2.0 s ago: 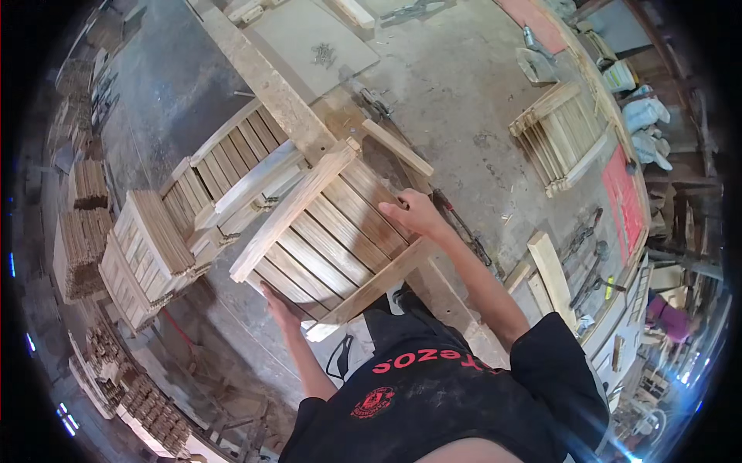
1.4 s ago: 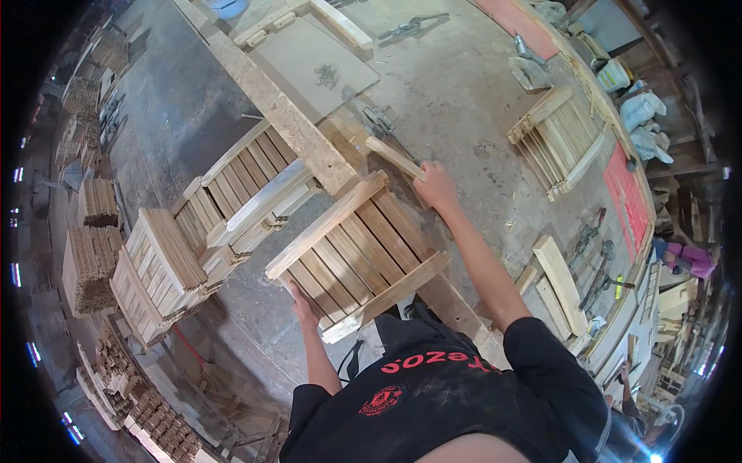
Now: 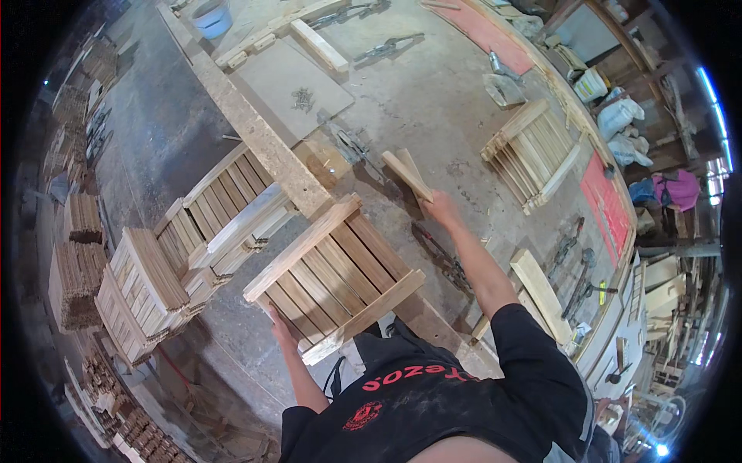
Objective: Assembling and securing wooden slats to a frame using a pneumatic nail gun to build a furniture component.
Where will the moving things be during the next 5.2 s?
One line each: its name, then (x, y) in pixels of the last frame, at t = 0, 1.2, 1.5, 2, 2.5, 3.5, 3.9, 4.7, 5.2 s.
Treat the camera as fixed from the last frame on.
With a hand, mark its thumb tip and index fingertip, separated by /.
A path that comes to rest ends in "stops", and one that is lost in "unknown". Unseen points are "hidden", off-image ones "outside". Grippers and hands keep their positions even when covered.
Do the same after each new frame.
slatted wooden panel: (333, 278) (331, 279) (328, 279) (327, 281) (329, 274) (387, 209) (383, 210) (373, 206) (397, 211)
short wooden block: (408, 178) (411, 179) (410, 178) (423, 169) (432, 173) stops
left hand: (270, 308)/(283, 308) (267, 306)/(278, 312) (266, 309)/(277, 312) (265, 308)/(276, 312) (264, 302)/(272, 306) (333, 243)/(336, 260) (330, 246)/(334, 269) (324, 240)/(313, 251) (427, 238)/(421, 216)
right hand: (421, 201)/(431, 199) (414, 205)/(429, 202) (412, 212)/(428, 203) (438, 199)/(450, 182) (385, 245)/(394, 249) (433, 166)/(438, 170) (432, 167)/(439, 171) (490, 327)/(488, 326) (518, 308)/(517, 306)

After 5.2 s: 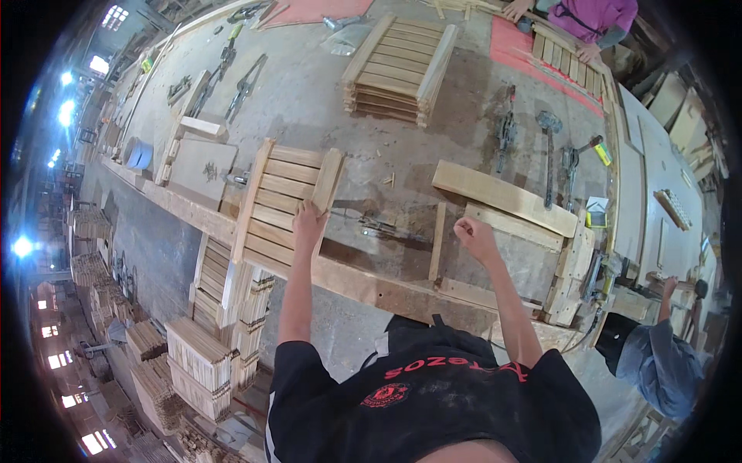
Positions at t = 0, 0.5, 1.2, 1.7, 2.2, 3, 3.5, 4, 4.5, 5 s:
slatted wooden panel: (284, 208) (290, 204) (291, 215) (293, 207) (295, 215) (237, 229) (254, 253) (262, 265) (268, 249) (239, 207)
short wooden block: (306, 159) (306, 159) (306, 159) (306, 159) (306, 159) (306, 159) (308, 164) (271, 164) (233, 160) hidden
left hand: (327, 212)/(309, 199) (328, 215)/(314, 205) (271, 273)/(266, 279) (268, 256)/(281, 263) (278, 257)/(287, 265) (234, 292)/(248, 278) (232, 298)/(244, 282) (239, 300)/(253, 284) (236, 298)/(251, 284) (214, 258)/(229, 263)
right hand: (458, 228)/(460, 226) (441, 141)/(443, 144) (412, 250)/(413, 251) (382, 191)/(386, 187) (315, 157)/(329, 148) (213, 193)/(227, 174) (329, 181)/(332, 156) (287, 178)/(291, 163) (238, 162)/(252, 159) (258, 162)/(267, 161)

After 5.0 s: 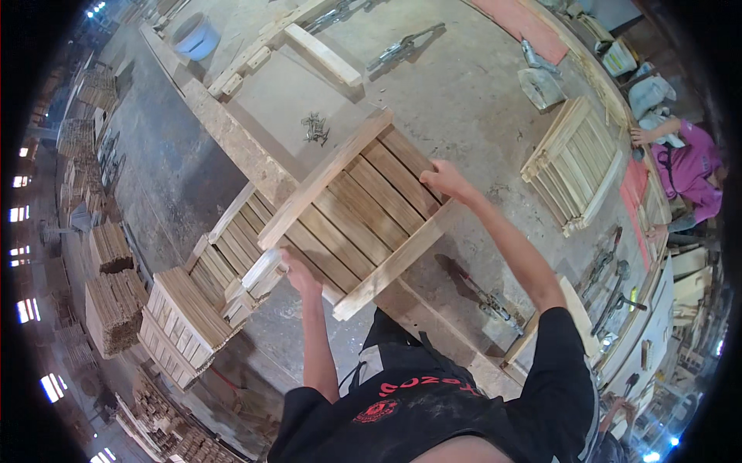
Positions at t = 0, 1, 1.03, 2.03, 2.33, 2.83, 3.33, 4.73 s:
slatted wooden panel: (357, 214) (364, 210) (364, 209) (377, 221) stops
slatted wooden panel: (579, 161) (579, 161) (579, 161) (579, 161) (579, 161) (579, 158) (581, 176) (543, 361)
left hand: (283, 255)/(292, 259) (295, 246)/(300, 257) (295, 246)/(301, 256) (492, 348)/(489, 347) (542, 334)/(540, 339) (574, 188)/(550, 195) (566, 212)/(554, 209) (518, 346)/(506, 340)
right hand: (422, 181)/(424, 178) (414, 172)/(423, 169) (414, 171)/(423, 168) (561, 364)/(557, 362) (575, 375)/(571, 372) (556, 384)/(553, 383) (554, 375)/(552, 372) (521, 396)/(533, 385)

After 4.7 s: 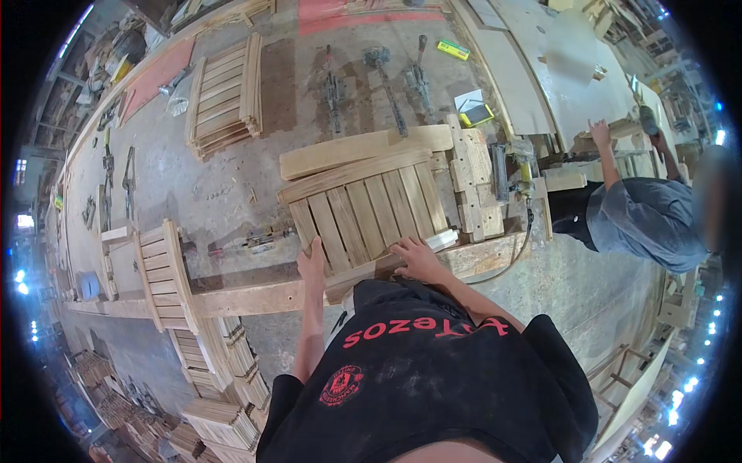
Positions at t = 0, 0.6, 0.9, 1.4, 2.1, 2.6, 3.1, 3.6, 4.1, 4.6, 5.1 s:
slatted wooden panel: (366, 220) (371, 214) (393, 207) (388, 208) (389, 202) (384, 203) (393, 189) (393, 194) (391, 201) (391, 202) (398, 180)
thin wooden spacer strip: hidden hidden (312, 216) (322, 215) (325, 216) (329, 211) (329, 216) (331, 214) (326, 207) (333, 207) (331, 204)
left hand: (318, 239)/(316, 243) (324, 225)/(317, 236) (350, 230)/(343, 239) (329, 241)/(325, 242) (333, 243)/(326, 243) (348, 230)/(346, 228) (345, 224)/(342, 224) (347, 222)/(343, 222) (343, 225)/(334, 223) (348, 221)/(346, 219) (344, 212)/(345, 211)
right hand: (399, 270)/(395, 249) (400, 268)/(402, 249) (414, 255)/(415, 242) (411, 247)/(414, 238) (409, 246)/(415, 239) (413, 238)/(422, 232) (420, 221)/(432, 218) (423, 222)/(432, 220) (418, 230)/(424, 222) (423, 229)/(427, 219) (430, 222)/(437, 215)

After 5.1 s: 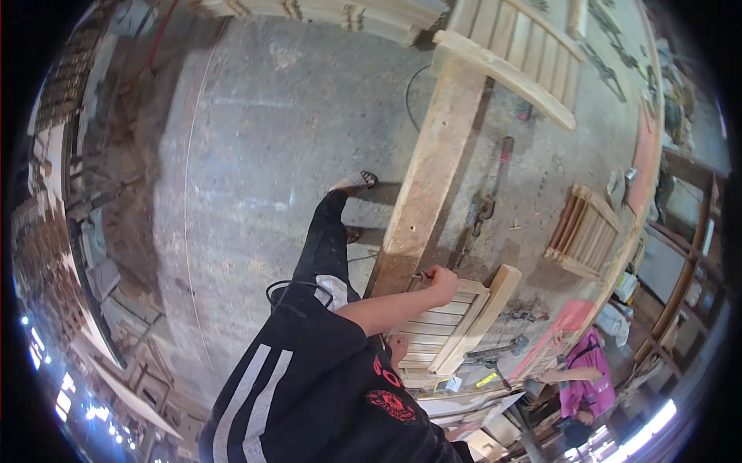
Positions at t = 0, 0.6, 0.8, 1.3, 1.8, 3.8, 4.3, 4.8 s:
slatted wooden panel: (438, 332) (442, 333) (439, 331) (444, 329) (431, 324) (447, 295) (437, 307) (428, 318)
thin wooden spacer strip: (457, 284) (459, 288) (455, 286) (452, 284) (456, 300) hidden hidden hidden
left hand: (442, 286)/(441, 283) (443, 293)/(441, 289) (440, 292)/(439, 288) (433, 279)/(434, 274) (447, 271)/(442, 267) (481, 273)/(478, 267) (474, 273)/(479, 263) (469, 263)/(461, 255)
right hand: (392, 335)/(394, 340) (389, 331)/(396, 342) (387, 329)/(394, 341) (350, 234)/(362, 240) (401, 261)/(413, 266) unknown

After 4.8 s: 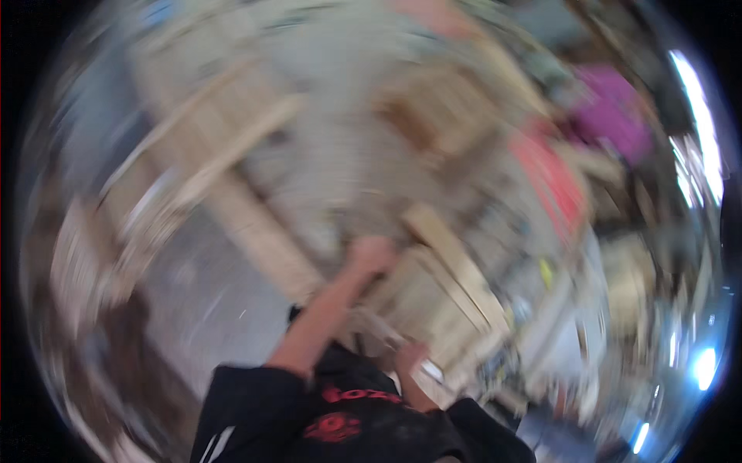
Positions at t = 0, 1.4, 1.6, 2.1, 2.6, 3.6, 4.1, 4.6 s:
red-handled metal toggle clamp: hidden (345, 237) (343, 233) (354, 240) (360, 232) (363, 236) (365, 232) (371, 238)
red-handled metal toggle clamp: (492, 210) (492, 210) (492, 210) (485, 213) (492, 214) (486, 211) (488, 219) (477, 235)
left hand: (383, 256)/(373, 258) (355, 248)/(348, 255) (349, 246)/(345, 253) (372, 253)/(362, 253) (384, 252)/(375, 252) (461, 239)/(464, 213) (380, 256)/(378, 254) (394, 257)/(389, 252)
right hand: (397, 343)/(408, 342) (522, 276)/(519, 286) (514, 267)/(515, 276) (527, 185)/(514, 189) (490, 204)/(487, 218) (521, 180)/(515, 187) (505, 204)/(502, 215) (520, 201)/(519, 208)

